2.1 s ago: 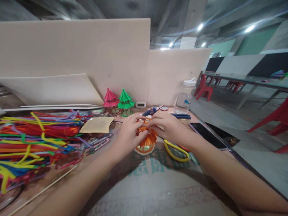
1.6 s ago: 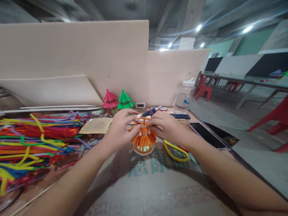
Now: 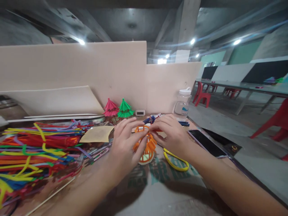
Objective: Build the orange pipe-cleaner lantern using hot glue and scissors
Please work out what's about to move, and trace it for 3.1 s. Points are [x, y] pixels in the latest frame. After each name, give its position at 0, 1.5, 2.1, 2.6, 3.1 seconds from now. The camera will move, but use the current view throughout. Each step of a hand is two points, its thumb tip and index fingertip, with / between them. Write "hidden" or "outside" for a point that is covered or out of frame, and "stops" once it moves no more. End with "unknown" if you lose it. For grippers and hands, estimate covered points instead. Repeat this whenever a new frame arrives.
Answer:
scissors with red and yellow handles: [175, 158] [173, 151] [182, 159] [164, 151] [165, 152]
orange pipe-cleaner length: [148, 132] [156, 132] [146, 119] [156, 130] [157, 132]
left hand: [144, 138]/[150, 132] [145, 137]/[146, 137] [134, 123]/[134, 125] [142, 133]/[141, 135] [140, 138]/[142, 138]
right hand: [151, 130]/[151, 133] [174, 153]/[167, 142] [173, 167]/[170, 151] [158, 162]/[148, 144] [160, 164]/[150, 150]

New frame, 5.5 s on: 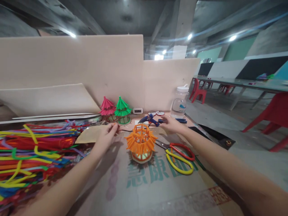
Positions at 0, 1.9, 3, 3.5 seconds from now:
orange pipe-cleaner lantern: [141, 143] [134, 137] stops
blue hot glue gun: [151, 119] [165, 133] [162, 133] [162, 133]
left hand: [123, 126]/[121, 131] [124, 140]/[128, 138] stops
right hand: [159, 124]/[159, 119] [163, 142]/[165, 142] [159, 144]/[163, 141] [159, 143]/[163, 141]

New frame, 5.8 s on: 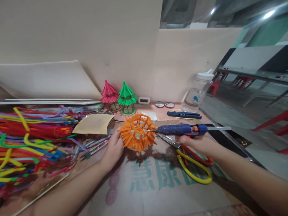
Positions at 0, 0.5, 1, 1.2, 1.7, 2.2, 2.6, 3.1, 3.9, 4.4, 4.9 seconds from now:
orange pipe-cleaner lantern: [137, 133] [140, 137] [143, 140] [144, 142] [144, 142] [144, 142] [143, 141] [143, 141] [144, 140] stops
blue hot glue gun: [181, 130] [182, 115] [156, 111] [157, 112] [160, 113] stops
short orange pipe-cleaner piece: hidden hidden hidden hidden [140, 128] [145, 129] [144, 135] [144, 136] [146, 133] [146, 136] [145, 136]
right hand: [174, 138]/[179, 139] [179, 117]/[176, 130] [155, 115]/[155, 112] [157, 118]/[157, 114] [170, 123]/[166, 121] [150, 128]/[148, 130] [151, 131]/[152, 134] [152, 130]/[151, 135] [154, 129]/[150, 128] [154, 138]/[148, 138] [150, 138]/[145, 138]

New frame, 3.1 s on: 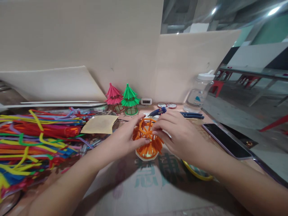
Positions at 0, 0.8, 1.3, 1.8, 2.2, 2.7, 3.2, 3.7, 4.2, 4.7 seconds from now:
left hand: [151, 139]/[149, 116] [150, 138]/[148, 117] [150, 138]/[148, 116] [150, 145]/[146, 116] [149, 133]/[151, 127] [147, 132]/[149, 131] [148, 132]/[149, 131] [149, 132]/[150, 131] [149, 138]/[150, 121] [150, 140]/[150, 115]
right hand: [155, 129]/[154, 133] [157, 127]/[153, 127] [157, 137]/[152, 137] [154, 137]/[148, 137] [153, 137]/[148, 138] [153, 137]/[148, 138] [153, 138]/[149, 138] [152, 138]/[148, 138] [155, 136]/[151, 138] [153, 130]/[150, 131]

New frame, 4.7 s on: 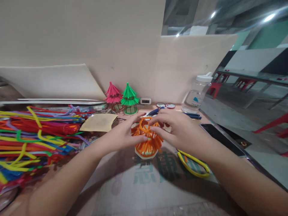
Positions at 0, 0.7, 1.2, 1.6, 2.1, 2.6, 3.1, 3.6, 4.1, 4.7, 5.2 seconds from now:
scissors with red and yellow handles: [188, 159] [188, 159] [188, 159] [188, 159] [188, 159] [188, 159] [188, 159] [193, 151] [188, 158] [179, 176] [181, 176]
left hand: [150, 138]/[150, 114] [152, 137]/[154, 116] [152, 138]/[153, 116] [153, 137]/[155, 115] [145, 135]/[151, 112] [140, 132]/[141, 109] [136, 120]/[135, 106] [140, 122]/[139, 107] [140, 122]/[138, 107] [139, 122]/[138, 108] [134, 121]/[135, 106]
right hand: [153, 128]/[149, 129] [155, 131]/[153, 132] [153, 131]/[153, 134] [153, 132]/[152, 135] [165, 119]/[163, 123] [169, 123]/[164, 121] [183, 132]/[178, 133] [195, 155]/[183, 141] [191, 157]/[186, 148] [160, 161]/[157, 159] [206, 199]/[202, 208]

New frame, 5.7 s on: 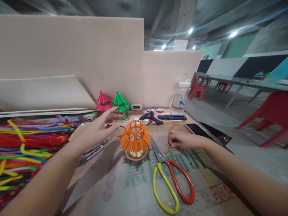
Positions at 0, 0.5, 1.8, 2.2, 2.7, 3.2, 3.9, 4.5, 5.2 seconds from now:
orange pipe-cleaner length: [170, 149] [144, 134] [140, 131] [137, 131] [137, 132] [137, 132] [138, 133] stops
left hand: [120, 123]/[118, 108] [136, 136]/[137, 128] [138, 138]/[140, 121] [138, 141]/[140, 125] [132, 133]/[136, 134] [134, 132]/[140, 131] [134, 133]/[138, 134] [129, 133]/[136, 132] [133, 134]/[137, 134]
right hand: [174, 145]/[174, 147] [157, 132]/[157, 135] [147, 130]/[144, 131] [149, 129]/[144, 130] [149, 132]/[143, 133] [148, 133]/[142, 134] [149, 133]/[144, 134] [150, 134]/[145, 135] [147, 135]/[144, 135]

